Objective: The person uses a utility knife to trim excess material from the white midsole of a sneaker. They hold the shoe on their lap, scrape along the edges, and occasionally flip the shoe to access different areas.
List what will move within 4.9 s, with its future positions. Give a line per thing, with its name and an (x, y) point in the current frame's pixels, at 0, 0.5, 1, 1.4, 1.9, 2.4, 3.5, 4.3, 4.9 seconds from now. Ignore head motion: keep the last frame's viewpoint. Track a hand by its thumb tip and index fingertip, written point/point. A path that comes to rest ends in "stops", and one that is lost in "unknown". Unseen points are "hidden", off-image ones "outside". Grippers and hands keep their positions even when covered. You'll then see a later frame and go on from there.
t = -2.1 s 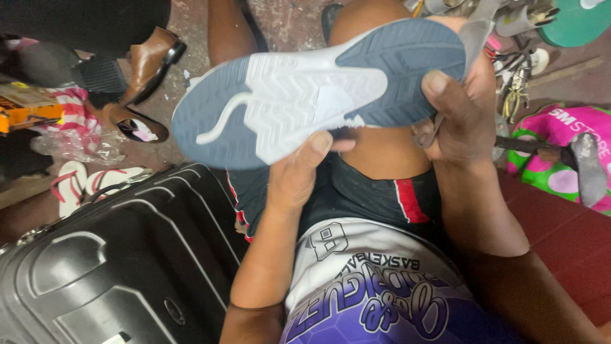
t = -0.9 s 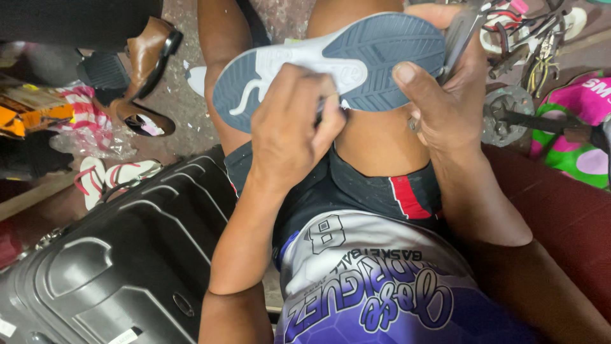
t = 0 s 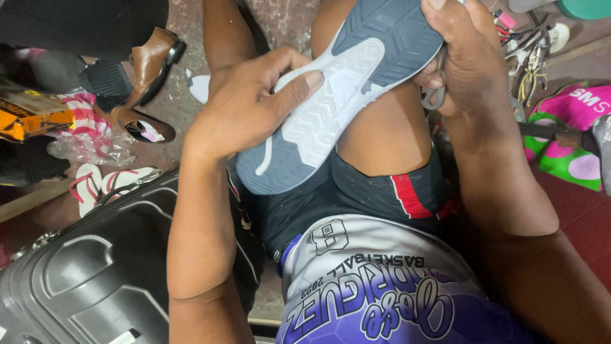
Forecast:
white sneaker with blue-grey sole: (342, 86) (334, 79) (336, 83) (340, 81) (349, 79) (351, 79) stops
metal utility knife: (441, 65) (434, 70) (376, 90) (384, 95) (388, 92) (386, 90) (390, 95) stops
left hand: (320, 83)/(309, 78) (304, 101)/(298, 73) (316, 113)/(292, 70) (318, 110)/(296, 67) (328, 110)/(304, 67) (331, 107)/(307, 65) (340, 112)/(313, 70) (336, 112)/(309, 72) (335, 110)/(312, 70)
right hand: outside/(425, 23) (433, 75)/(417, 81) (374, 93)/(388, 85) (382, 98)/(388, 86) (385, 96)/(396, 87) (387, 94)/(397, 86) (391, 101)/(400, 90) stops

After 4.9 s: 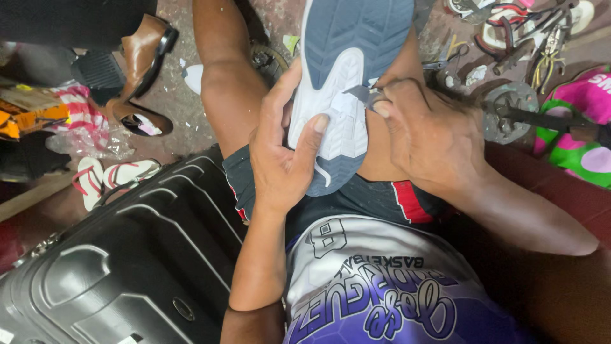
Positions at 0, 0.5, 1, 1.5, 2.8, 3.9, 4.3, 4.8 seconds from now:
left hand: (323, 117)/(296, 75) (322, 113)/(298, 70) (319, 112)/(295, 66) stops

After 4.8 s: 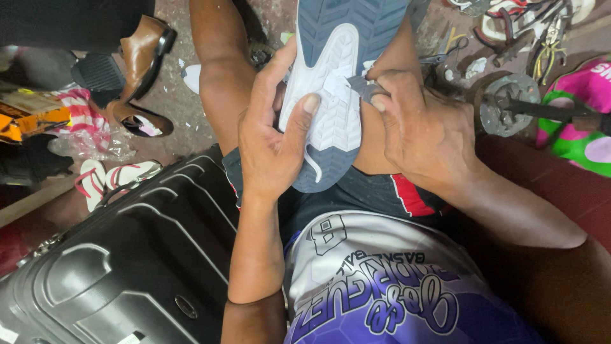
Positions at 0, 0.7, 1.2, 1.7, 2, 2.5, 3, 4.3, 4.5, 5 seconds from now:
metal utility knife: (380, 94) (385, 85) (382, 90) (381, 88) (378, 91) (385, 87) (386, 93) (378, 81) (377, 88) (376, 98)
right hand: (378, 100)/(386, 84) (384, 93)/(398, 80) (381, 99)/(389, 81) (383, 96)/(388, 78) (382, 99)/(388, 87) (383, 91)/(393, 78) (387, 98)/(395, 80) (378, 86)/(392, 75) (379, 95)/(386, 77) (376, 105)/(380, 85)

